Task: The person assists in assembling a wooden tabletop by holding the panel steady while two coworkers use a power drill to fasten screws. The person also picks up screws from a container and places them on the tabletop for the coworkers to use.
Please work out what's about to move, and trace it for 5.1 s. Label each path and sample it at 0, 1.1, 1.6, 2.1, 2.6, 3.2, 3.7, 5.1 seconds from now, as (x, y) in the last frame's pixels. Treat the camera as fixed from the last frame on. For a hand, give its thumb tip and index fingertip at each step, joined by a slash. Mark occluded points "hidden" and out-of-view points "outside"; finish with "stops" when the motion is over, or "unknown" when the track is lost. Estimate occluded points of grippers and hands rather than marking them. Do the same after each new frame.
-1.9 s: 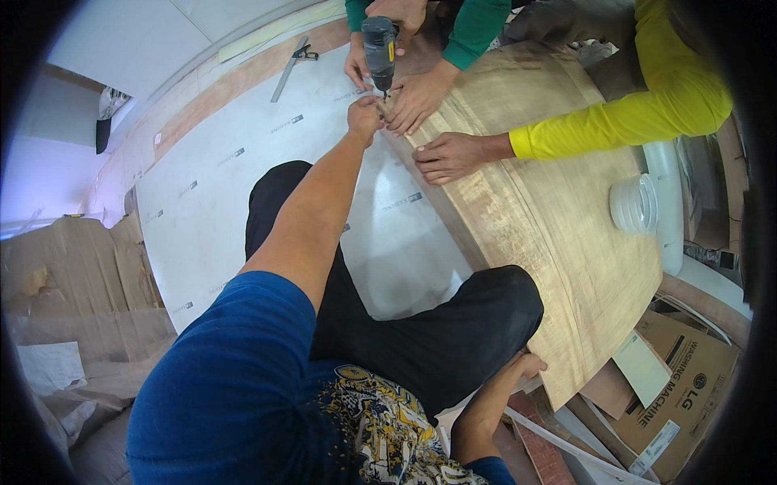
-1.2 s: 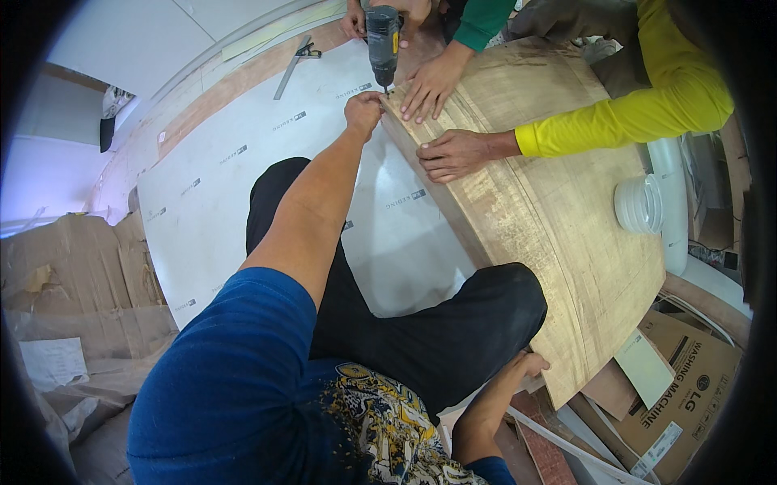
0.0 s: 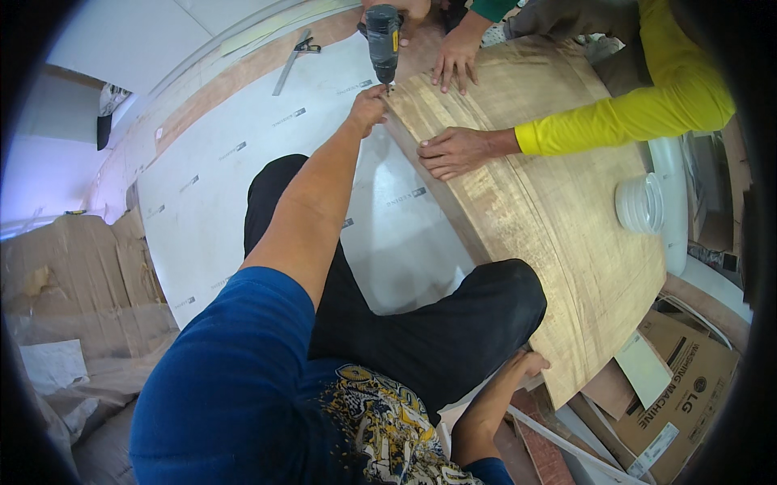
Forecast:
left hand: (378, 108)/(383, 92) (369, 107)/(375, 97) (365, 101)/(373, 97) (378, 96)/(379, 92) (372, 92)/(378, 92) (384, 125)/(391, 133) (404, 153)/(399, 149) (475, 256)/(493, 222)
right hand: (546, 357)/(530, 358) (548, 361)/(530, 358) (550, 360)/(532, 356) (545, 359)/(539, 348) (542, 365)/(539, 355) (539, 359)/(534, 352) (535, 353)/(533, 349) (550, 241)/(570, 242)

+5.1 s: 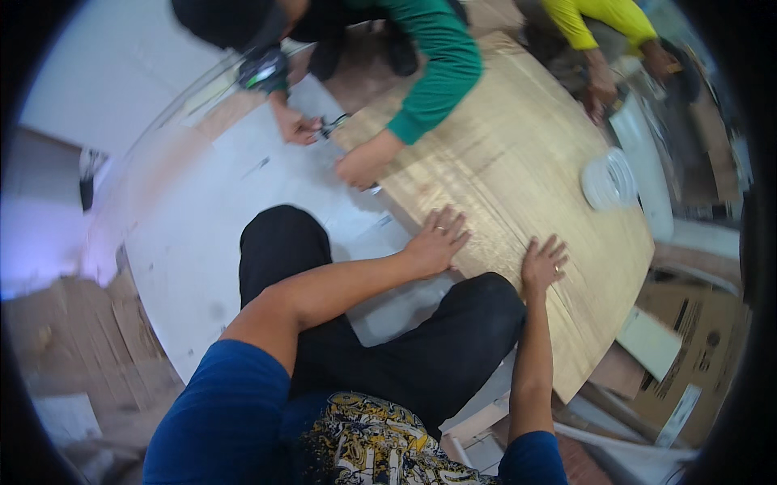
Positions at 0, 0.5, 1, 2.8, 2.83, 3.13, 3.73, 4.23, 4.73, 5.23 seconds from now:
left hand: (455, 270)/(467, 232) (464, 266)/(475, 230) (461, 267)/(473, 233) (449, 270)/(486, 251) stops
right hand: (533, 240)/(555, 237) (535, 245)/(556, 239) (531, 250)/(552, 243) (527, 271)/(545, 254) stops

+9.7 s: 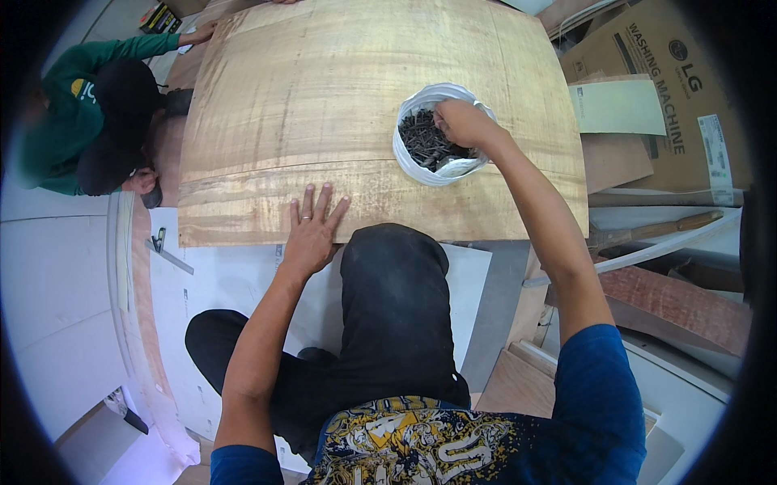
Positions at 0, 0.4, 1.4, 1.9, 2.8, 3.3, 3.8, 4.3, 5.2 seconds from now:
small dark screw: hidden (442, 117) (405, 63) (392, 62) (364, 63) stops
right hand: (438, 122)/(438, 123) (444, 103)/(444, 110) (411, 55)/(413, 62) (436, 67)/(428, 76) (408, 114)/(409, 114) (404, 135)/(400, 133) (403, 127)/(407, 128) (439, 110)/(440, 114) (445, 134)/(419, 125)

